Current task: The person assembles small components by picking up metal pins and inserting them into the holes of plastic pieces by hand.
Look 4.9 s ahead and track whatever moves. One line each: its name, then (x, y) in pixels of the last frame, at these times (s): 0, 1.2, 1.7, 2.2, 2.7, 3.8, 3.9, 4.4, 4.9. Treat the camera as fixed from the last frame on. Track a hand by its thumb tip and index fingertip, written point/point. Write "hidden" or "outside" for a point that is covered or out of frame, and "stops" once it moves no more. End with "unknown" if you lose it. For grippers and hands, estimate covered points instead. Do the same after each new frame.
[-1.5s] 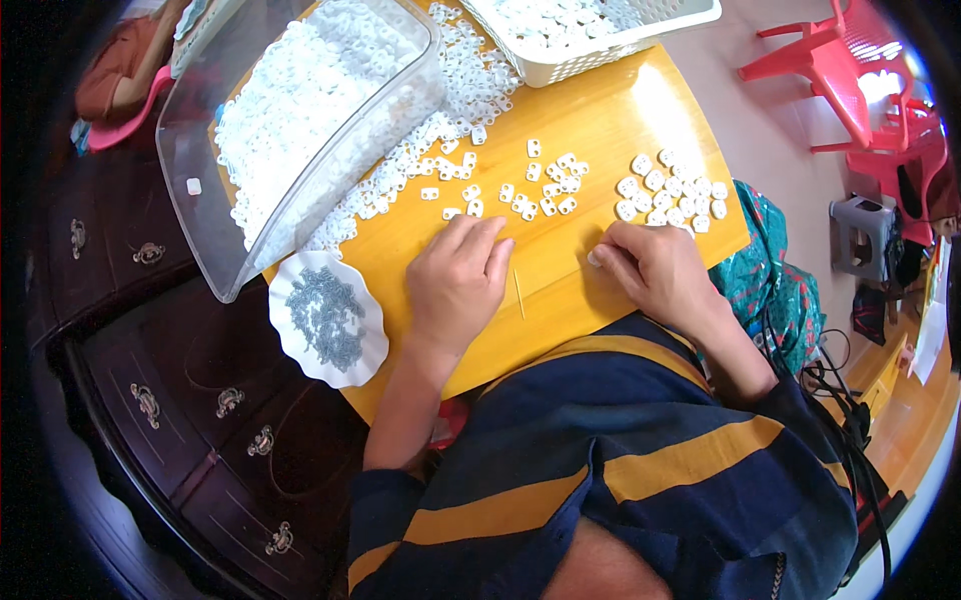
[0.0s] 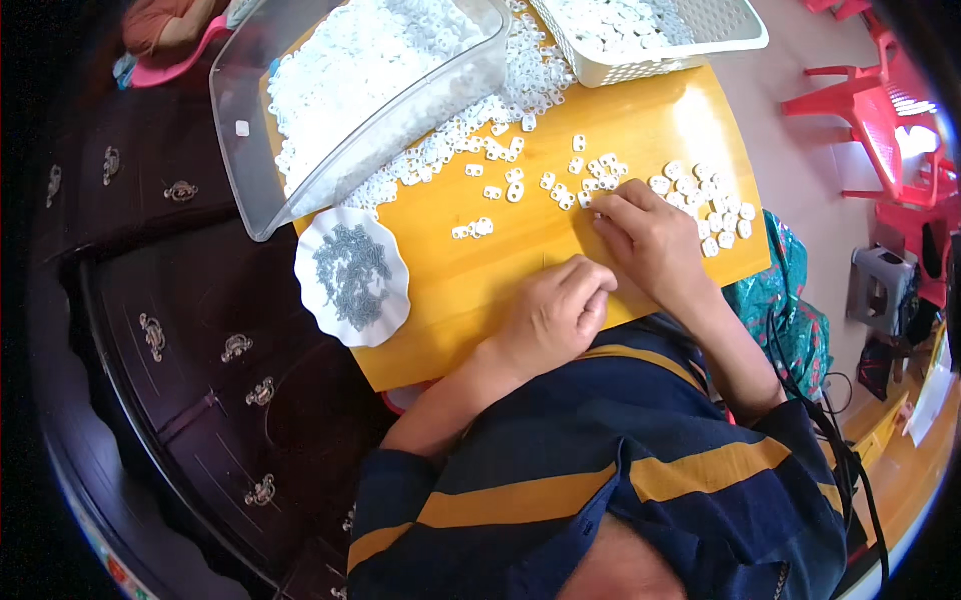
white plastic cover piece with holes: (514, 195) (514, 195) (514, 195) (514, 195) (514, 195) (511, 187) (515, 190) (539, 213) (567, 235)
left hand: (599, 289)/(605, 285) (537, 253)/(548, 246) (560, 252)/(566, 228) (562, 255)/(569, 233) (565, 258)/(574, 236) (518, 189)/(508, 184) (515, 191)/(508, 184) (538, 218)/(538, 196) (564, 248)/(568, 221)
right hand: (603, 222)/(604, 213) (584, 254)/(577, 248) (587, 259)/(583, 248) (583, 262)/(591, 251) (584, 262)/(599, 255) (595, 251)/(604, 247) stops

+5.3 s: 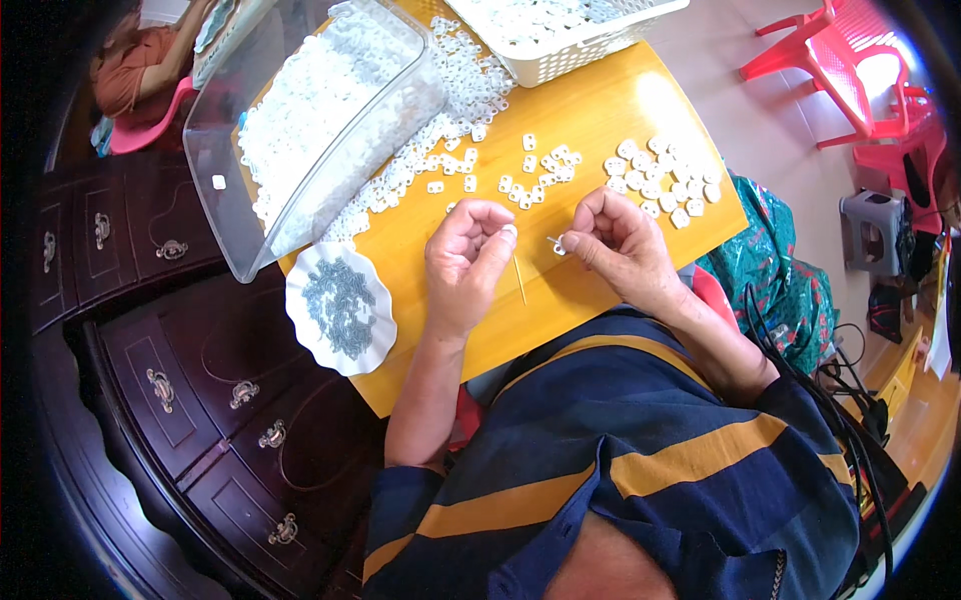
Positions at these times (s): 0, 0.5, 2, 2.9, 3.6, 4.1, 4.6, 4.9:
white plastic cover piece with holes: (509, 229) (525, 224) (535, 230) (524, 229) (541, 234) (548, 236) stops
left hand: (512, 235)/(513, 218) (526, 229)/(526, 215) (536, 243)/(536, 216) (527, 233)/(537, 217) (538, 243)/(544, 216) stops

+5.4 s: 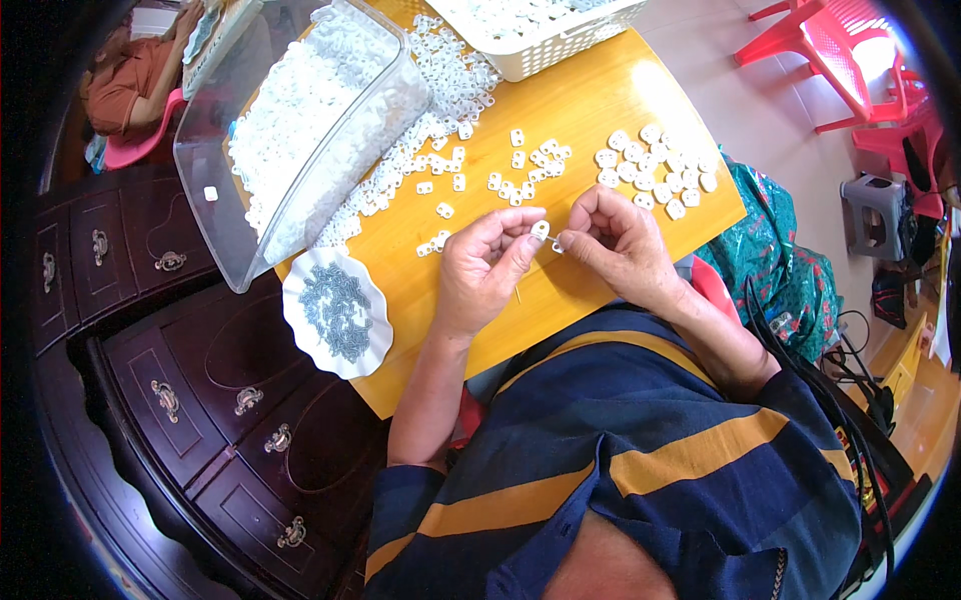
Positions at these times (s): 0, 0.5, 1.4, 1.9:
left hand: (535, 239)/(538, 215) (546, 245)/(548, 221) (567, 253)/(554, 205) (565, 247)/(557, 219)

